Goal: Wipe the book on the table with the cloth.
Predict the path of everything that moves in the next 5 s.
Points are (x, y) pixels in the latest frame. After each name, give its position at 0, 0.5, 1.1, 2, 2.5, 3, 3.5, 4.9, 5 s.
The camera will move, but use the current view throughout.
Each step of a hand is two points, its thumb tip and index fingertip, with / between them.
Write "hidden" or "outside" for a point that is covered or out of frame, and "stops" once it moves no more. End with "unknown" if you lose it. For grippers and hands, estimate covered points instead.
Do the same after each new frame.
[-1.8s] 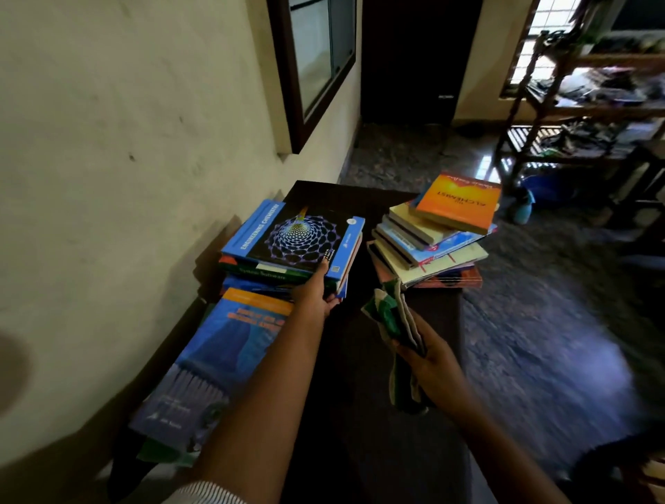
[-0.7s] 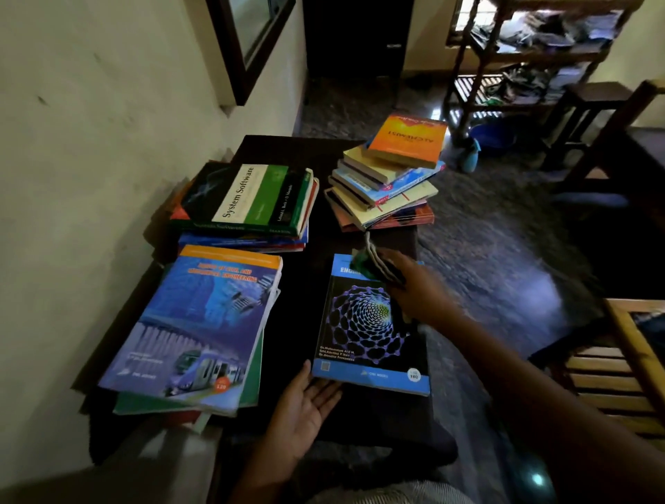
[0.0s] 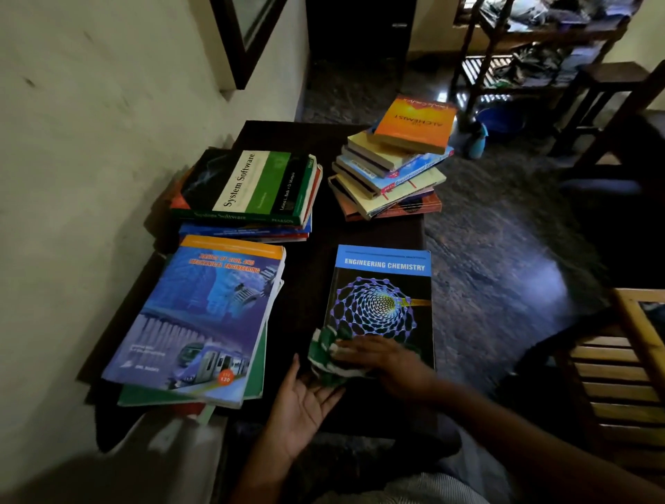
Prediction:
green and white cloth: (332, 353) (382, 310) (407, 283) (363, 236) (318, 343) (370, 308) (426, 344) (273, 275) (296, 258)
blue and black Engineering Chemistry book: (379, 309) (379, 309) (366, 220) (361, 299) (361, 299) (361, 299) (360, 294) (192, 330) (187, 328)
left hand: (304, 356)/(333, 363) (322, 353)/(334, 357) (326, 289)/(326, 257) (312, 361)/(310, 330) (314, 359)/(299, 326) (353, 335)/(340, 307) (379, 355)/(371, 314) (198, 270)/(200, 263) (237, 236)/(248, 243)
right hand: (355, 365)/(336, 338) (408, 350)/(380, 319) (429, 319)/(420, 274) (377, 258)/(363, 230) (337, 372)/(315, 348) (379, 353)/(364, 321) (446, 376)/(433, 338) (312, 294)/(269, 256) (333, 278)/(300, 239)

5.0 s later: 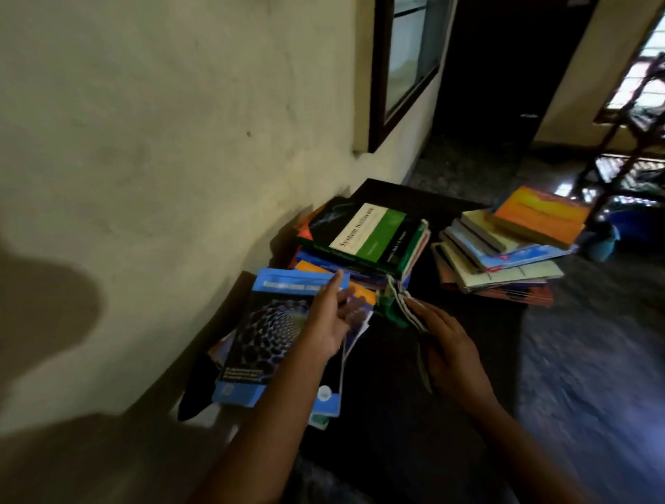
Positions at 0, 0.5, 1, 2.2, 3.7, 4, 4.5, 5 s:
green and white cloth: (400, 308) (457, 309) (470, 304) (405, 361) (540, 368) (510, 395) (454, 306) (379, 375)
green and black System Software book: (364, 233) (365, 232) (378, 266) (456, 386) (490, 287) (449, 363) stops
left hand: (352, 273)/(358, 282) (408, 258)/(400, 274) (389, 317)/(381, 304) (369, 401)/(395, 414) (443, 329)/(442, 300) (427, 422)/(448, 394) (387, 420)/(389, 385) (387, 419)/(379, 375)
right hand: (429, 338)/(410, 293) (479, 343)/(465, 301) (488, 336)/(481, 289) (424, 412)/(401, 374) (553, 414)/(552, 368) (522, 437)/(517, 394) (469, 335)/(458, 298) (389, 413)/(379, 376)

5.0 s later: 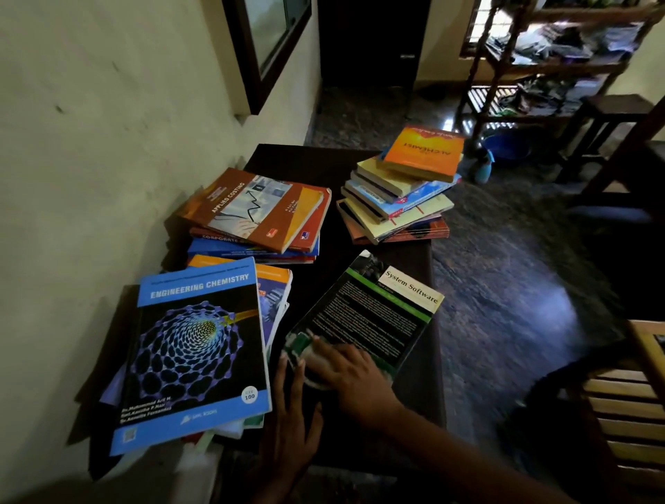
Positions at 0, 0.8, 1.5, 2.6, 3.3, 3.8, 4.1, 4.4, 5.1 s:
green and white cloth: (306, 353) (359, 412) (433, 354) (254, 303) (354, 256) (362, 259) (385, 272) (382, 307) (339, 369)
green and black System Software book: (366, 317) (366, 317) (366, 305) (204, 332) stops
brown Applied Costing book: (253, 209) (253, 209) (253, 209) (253, 209) (256, 207) (269, 213) (333, 267) (388, 347) (385, 345)
left hand: (321, 395)/(305, 354) (341, 395)/(341, 357) (368, 342)/(370, 305) (168, 341)/(169, 327) (293, 241)/(299, 248) (303, 249)/(300, 256) (330, 325)/(312, 300) (341, 390)/(342, 375) (312, 393)/(342, 400)
right hand: (323, 387)/(306, 353) (379, 428)/(371, 390) (452, 389)/(444, 341) (298, 318)/(253, 284) (377, 282)/(360, 239) (385, 284)/(368, 242) (412, 301)/(394, 259) (405, 326)/(386, 291) (357, 401)/(336, 361)

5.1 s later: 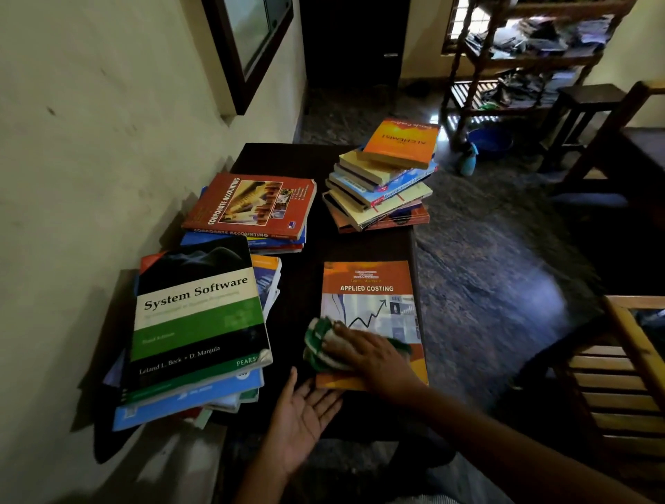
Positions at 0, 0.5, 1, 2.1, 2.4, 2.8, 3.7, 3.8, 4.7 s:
green and white cloth: (327, 346) (378, 265) (382, 382) (368, 264) (363, 253) (298, 321) (401, 344) (411, 341) (245, 266)
brown Applied Costing book: (370, 322) (370, 322) (371, 322) (350, 304) (350, 304) (350, 304) (350, 304) (355, 301) (207, 288)
left hand: (303, 370)/(332, 374) (312, 373)/(330, 374) (334, 362)/(338, 358) (306, 352)/(294, 333) (301, 352)/(294, 333) (302, 362)/(294, 344) (362, 368)/(354, 326) (362, 380)/(356, 337) (167, 315)/(173, 310)
right hand: (344, 374)/(324, 339) (398, 286)/(381, 256) (397, 408)/(381, 374) (390, 277)/(378, 249) (362, 282)/(360, 248) (322, 335)/(305, 306) (417, 374)/(405, 336) (426, 370)/(414, 333) (281, 291)/(245, 257)

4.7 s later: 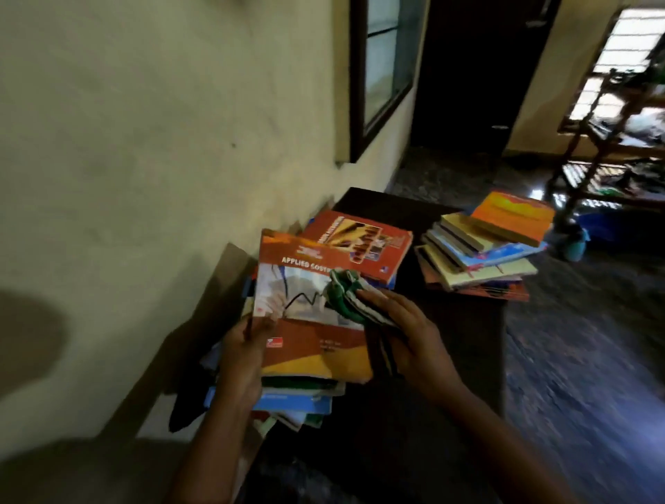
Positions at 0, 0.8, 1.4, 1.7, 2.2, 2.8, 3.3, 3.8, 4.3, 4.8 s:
green and white cloth: (353, 297) (435, 279) (470, 285) (478, 289) (397, 319) (429, 348) (467, 392) (529, 375) (539, 335) (455, 338)
brown Applied Costing book: (310, 307) (296, 320) stops
red Corporate Accounting book: (361, 242) (361, 242) (370, 252) (426, 307) (445, 363) (439, 359) (439, 359) (438, 348) (453, 329) (448, 378)
left hand: (272, 320)/(276, 317) (381, 283)/(384, 292) (383, 289)/(376, 290) (422, 359)/(419, 348) (411, 421)/(424, 419) (398, 424)/(422, 421) (402, 421)/(419, 420) (452, 389)/(446, 386) (469, 378)/(466, 351) (459, 458)/(440, 427)
right hand: (377, 329)/(357, 289) (456, 307)/(448, 270) (492, 307)/(477, 279) (498, 306)/(483, 283) (407, 338)/(388, 318) (455, 347)/(433, 327) (505, 426)/(472, 392) (562, 404)/(544, 363) (568, 372)/(555, 329) (488, 352)/(463, 324)

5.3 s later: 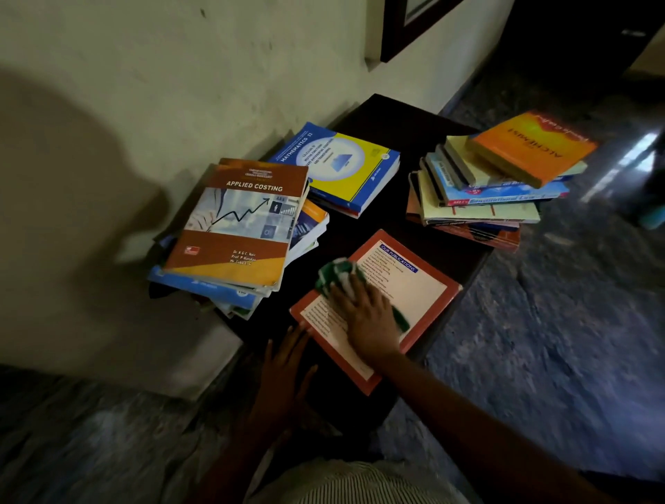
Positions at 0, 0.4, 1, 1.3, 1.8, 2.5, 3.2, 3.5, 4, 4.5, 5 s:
green and white cloth: (340, 280) (394, 279) (361, 383) (424, 368) (429, 306) (287, 224) (410, 229) (425, 241) (413, 232) (454, 238) (378, 285)
red Corporate Accounting book: (376, 307) (376, 307) (376, 307) (376, 307) (369, 280) (256, 224) (245, 223) stops
blue and yellow Mathematics book: (335, 165) (335, 165) (335, 165) (335, 165) (335, 165) (335, 165) (335, 165) (336, 165) (348, 171) (385, 200) (384, 315)
left hand: (312, 355)/(308, 323) (344, 353)/(335, 324) (342, 354)/(350, 332) (400, 366)/(376, 341) (365, 302)/(368, 278) (195, 229)/(199, 239) (360, 200)/(368, 208) (357, 195)/(360, 210) (357, 201)/(365, 209) (376, 244)/(390, 241) (338, 362)/(347, 361)
right hand: (353, 311)/(338, 279) (412, 300)/(399, 272) (392, 411)/(362, 392) (461, 395)/(436, 363) (454, 338)/(440, 297) (333, 242)/(298, 205) (431, 262)/(424, 220) (439, 274)/(436, 233) (437, 268)/(431, 221) (482, 277)/(473, 231) (410, 299)/(386, 276)

